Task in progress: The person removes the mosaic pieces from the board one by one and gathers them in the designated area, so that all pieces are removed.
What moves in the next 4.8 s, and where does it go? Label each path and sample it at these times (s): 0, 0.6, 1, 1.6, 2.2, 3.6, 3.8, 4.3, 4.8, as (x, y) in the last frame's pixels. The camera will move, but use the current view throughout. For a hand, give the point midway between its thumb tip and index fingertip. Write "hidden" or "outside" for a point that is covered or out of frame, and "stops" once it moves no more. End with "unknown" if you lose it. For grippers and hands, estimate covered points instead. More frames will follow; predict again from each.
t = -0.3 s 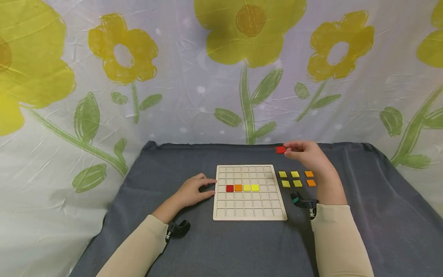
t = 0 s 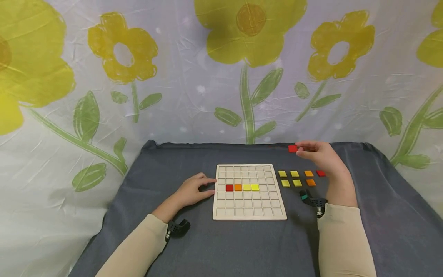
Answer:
red square mosaic tile: (293, 148) (313, 157) (321, 167) (323, 180) stops
right hand: (288, 148) (308, 158) (317, 167) (320, 180) (311, 166) (252, 190) (251, 189) (251, 188) (251, 185)

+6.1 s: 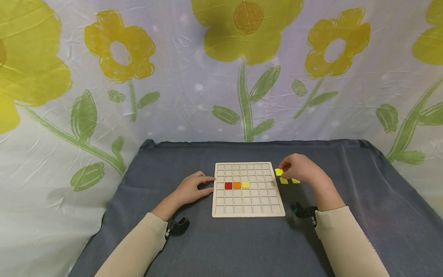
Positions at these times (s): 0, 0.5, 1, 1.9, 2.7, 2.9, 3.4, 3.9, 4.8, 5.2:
bright yellow square mosaic tile: (279, 172) (287, 182) (287, 191) stops
pale yellow square mosaic tile: (246, 185) (246, 185) (246, 185) (246, 185) (246, 185) (246, 185) (246, 185) (245, 185) (247, 181) (254, 174)
right hand: (274, 172) (282, 182) (283, 191) (273, 176) (251, 173) (246, 176) (241, 186) (241, 188) (243, 180) (251, 173)

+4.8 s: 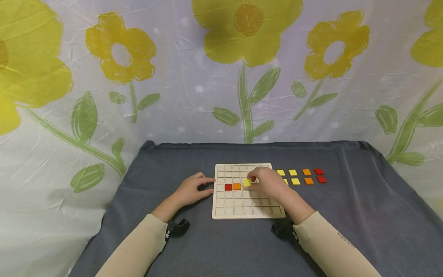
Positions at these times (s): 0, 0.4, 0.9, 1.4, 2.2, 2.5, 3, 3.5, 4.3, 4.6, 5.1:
pale yellow square mosaic tile: (247, 182) (254, 175) (267, 168) (281, 168) (301, 182) (301, 188) (300, 193) stops
right hand: (243, 182) (251, 174) (264, 168) (277, 169) (297, 183) (298, 188) (296, 192) (297, 179) (275, 168) (263, 169) (246, 175)

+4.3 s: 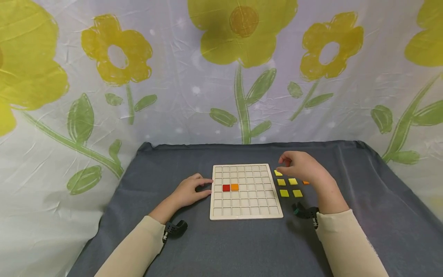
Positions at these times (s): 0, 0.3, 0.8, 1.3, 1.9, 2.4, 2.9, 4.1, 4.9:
orange square mosaic tile: (235, 187) (235, 187) (235, 187) (235, 187) (235, 187) (235, 187) (234, 186) (245, 172) (265, 164)
right hand: (272, 168) (261, 169) (243, 176) (232, 183) (231, 188) (231, 187) (231, 188) (240, 172) (261, 164)

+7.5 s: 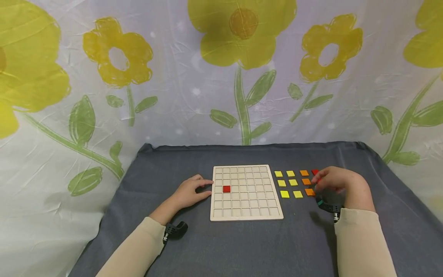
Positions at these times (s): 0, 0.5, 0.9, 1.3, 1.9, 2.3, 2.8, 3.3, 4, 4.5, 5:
red square mosaic tile: (226, 189) (226, 189) (226, 189) (226, 189) (226, 189) (226, 189) (226, 189) (227, 192) (229, 192) (238, 181) (257, 171)
right hand: (305, 186) (297, 170) (283, 159) (267, 157) (244, 163) (231, 173) (224, 183) (224, 191) (224, 191) (233, 181) (251, 173)

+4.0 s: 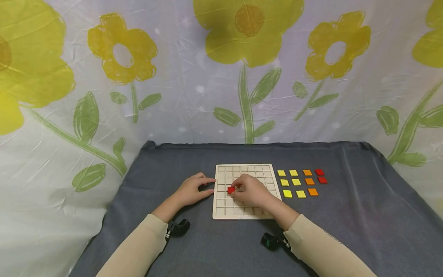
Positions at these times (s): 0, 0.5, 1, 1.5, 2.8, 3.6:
red square mosaic tile: (231, 190) (241, 179) (260, 170) (278, 165) (319, 174) (328, 191)
right hand: (227, 189) (236, 180) (254, 172) (272, 167) (312, 175) (322, 189)

